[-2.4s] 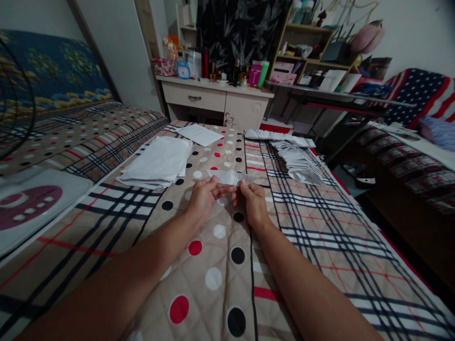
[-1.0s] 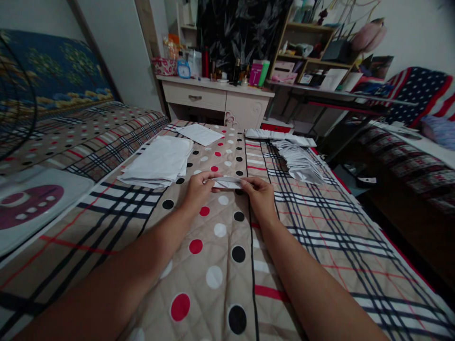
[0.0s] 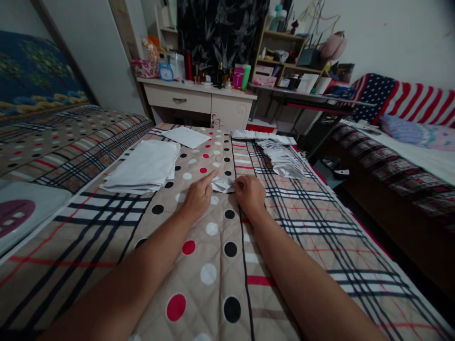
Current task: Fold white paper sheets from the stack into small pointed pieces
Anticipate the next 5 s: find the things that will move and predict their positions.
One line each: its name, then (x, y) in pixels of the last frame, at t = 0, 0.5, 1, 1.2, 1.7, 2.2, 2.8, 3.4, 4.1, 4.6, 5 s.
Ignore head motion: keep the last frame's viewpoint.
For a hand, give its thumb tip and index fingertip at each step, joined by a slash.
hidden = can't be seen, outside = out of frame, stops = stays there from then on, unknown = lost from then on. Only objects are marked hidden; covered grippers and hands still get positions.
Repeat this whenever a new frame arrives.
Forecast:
small folded white paper piece: (223, 185) (287, 179) (286, 172) (288, 171) (283, 169) (283, 169) hidden hidden hidden hidden hidden
white paper sheet with gray printed bands: (144, 164) (144, 164) (144, 164) (144, 164) (144, 164) (144, 164) (144, 164) (148, 158) (159, 144) (225, 175) (224, 179)
left hand: (212, 186)/(220, 170) (218, 184)/(221, 175) (217, 188)/(225, 184) (217, 189)/(225, 186) (218, 189)/(225, 189) (217, 190)/(225, 189) (201, 181)/(206, 175) (164, 184)/(163, 164) (157, 143)/(161, 144) (192, 169)/(202, 167) (208, 182)/(198, 154)
right hand: (237, 183)/(234, 184) (300, 180)/(298, 180) (297, 173)/(298, 172) (298, 175)/(301, 170) (286, 178)/(284, 173) (279, 181)/(280, 175) (228, 189)/(225, 189) (229, 189)/(225, 189) (227, 187)/(225, 188) (236, 178)/(238, 173) (238, 183)/(237, 175)

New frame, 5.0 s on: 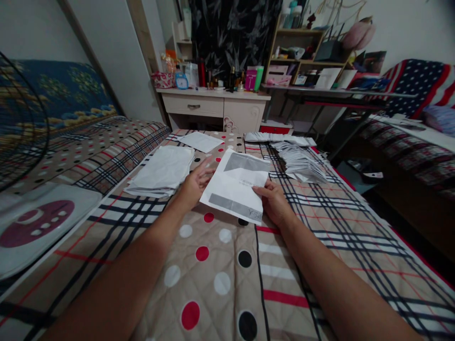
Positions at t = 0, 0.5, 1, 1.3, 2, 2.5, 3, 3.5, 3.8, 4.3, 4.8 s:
white paper sheet with gray printed bands: (237, 185) (227, 176) (235, 187) (232, 190) (230, 196) (236, 183) (238, 184) (237, 191) (232, 180) (231, 191) (231, 192)
left hand: (221, 187)/(211, 158) (219, 184)/(216, 188) (227, 187)/(223, 186) (221, 184)/(213, 167) (215, 175)/(213, 184) (229, 191)/(222, 190) (221, 180)/(219, 178) (225, 190)/(227, 179) (224, 181)/(221, 178) (222, 190)/(217, 177) (240, 201)/(235, 184)
right hand: (252, 189)/(251, 180) (260, 176)/(254, 176) (248, 190)/(252, 176) (251, 183)/(249, 185) (251, 186)/(259, 197) (256, 182)/(264, 195) (256, 182)/(259, 189) (256, 185)/(256, 182) (274, 172)/(257, 177) (224, 207)/(226, 185) (232, 204)/(232, 186)

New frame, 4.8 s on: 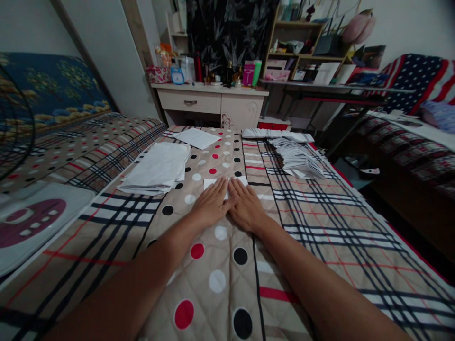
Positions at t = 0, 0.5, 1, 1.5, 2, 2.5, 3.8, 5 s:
white paper sheet with gray printed bands: (227, 189) (225, 185) (226, 192) (227, 173) (238, 173) (229, 176) (228, 179) (220, 190)
left hand: (236, 197)/(231, 180) (228, 199)/(232, 182) (210, 185)/(208, 174) (207, 178)/(208, 170) (230, 195)/(235, 180) (218, 192)/(221, 189) (217, 188)/(217, 187) (211, 214)/(221, 212)
right hand: (228, 200)/(228, 183) (223, 194)/(224, 174) (242, 187)/(249, 174) (248, 178)/(255, 166) (241, 189)/(233, 184) (235, 193)/(231, 193) (244, 187)/(244, 172) (237, 195)/(228, 193)

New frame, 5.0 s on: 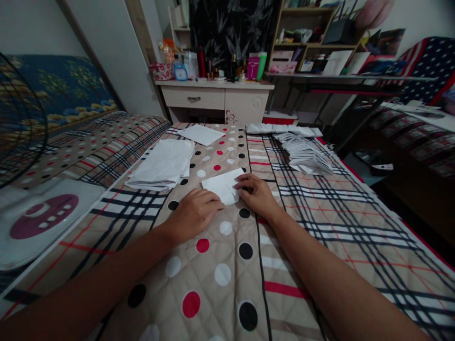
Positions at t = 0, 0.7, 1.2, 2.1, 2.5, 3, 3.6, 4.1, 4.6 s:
left hand: (216, 210)/(226, 208) (220, 194)/(213, 196) (223, 189)/(221, 191) (225, 193)/(218, 186) (225, 196)/(233, 196) (222, 203)/(232, 197) (222, 206)/(234, 196) (227, 193)/(220, 180) (230, 184)/(221, 177)
right hand: (242, 191)/(233, 190) (240, 193)/(234, 189) (240, 194)/(234, 189) (233, 196)/(234, 188) (231, 199)/(234, 188) (236, 194)/(232, 189) (233, 201)/(231, 186) (233, 188)/(237, 177) (238, 180)/(241, 171)

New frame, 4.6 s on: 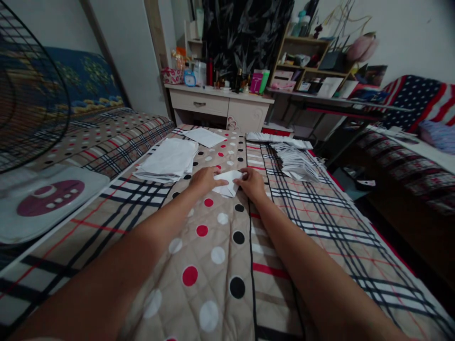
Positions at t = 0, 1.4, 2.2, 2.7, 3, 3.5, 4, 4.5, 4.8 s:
white paper sheet with gray printed bands: (228, 183) (236, 204) (233, 207) (236, 206) (239, 196) (237, 194) stops
left hand: (229, 183)/(220, 177) (234, 207)/(236, 191) (231, 208)/(226, 207) (227, 210)/(229, 186) (231, 192)/(232, 190) (224, 195)/(230, 199) (224, 191)/(223, 189) (222, 192)/(218, 191) (219, 191)/(216, 187)
right hand: (235, 180)/(239, 172) (242, 203)/(244, 190) (243, 205)/(244, 207) (245, 207)/(246, 189) (256, 194)/(253, 194) (257, 205)/(249, 201) (252, 194)/(255, 198) (253, 195)/(255, 197) (257, 195)/(257, 191)

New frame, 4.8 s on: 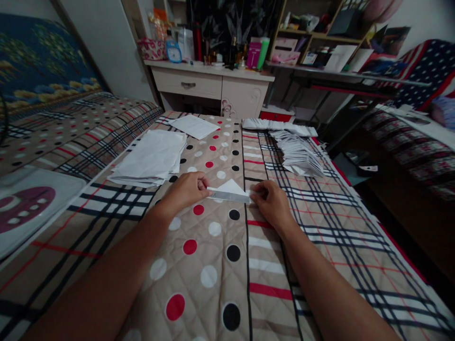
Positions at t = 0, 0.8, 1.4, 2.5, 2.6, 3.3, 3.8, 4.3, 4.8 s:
white paper sheet with gray printed bands: (230, 191) (234, 194) (236, 191) (231, 192) (230, 192) (221, 189) (228, 190) (230, 182) (228, 192)
left hand: (211, 193)/(208, 188) (222, 205)/(232, 195) (227, 187)/(228, 189) (219, 173)/(219, 174) (218, 172)/(218, 175) (223, 174)/(216, 176) (215, 171)/(214, 180) (222, 172)/(219, 174) (224, 177)/(220, 188)
right hand: (254, 195)/(255, 191) (250, 205)/(243, 195) (252, 191)/(247, 193) (251, 186)/(250, 191) (250, 187)/(250, 191) (238, 193)/(240, 199) (246, 189)/(246, 192) (248, 185)/(247, 188) (240, 192)/(240, 203)

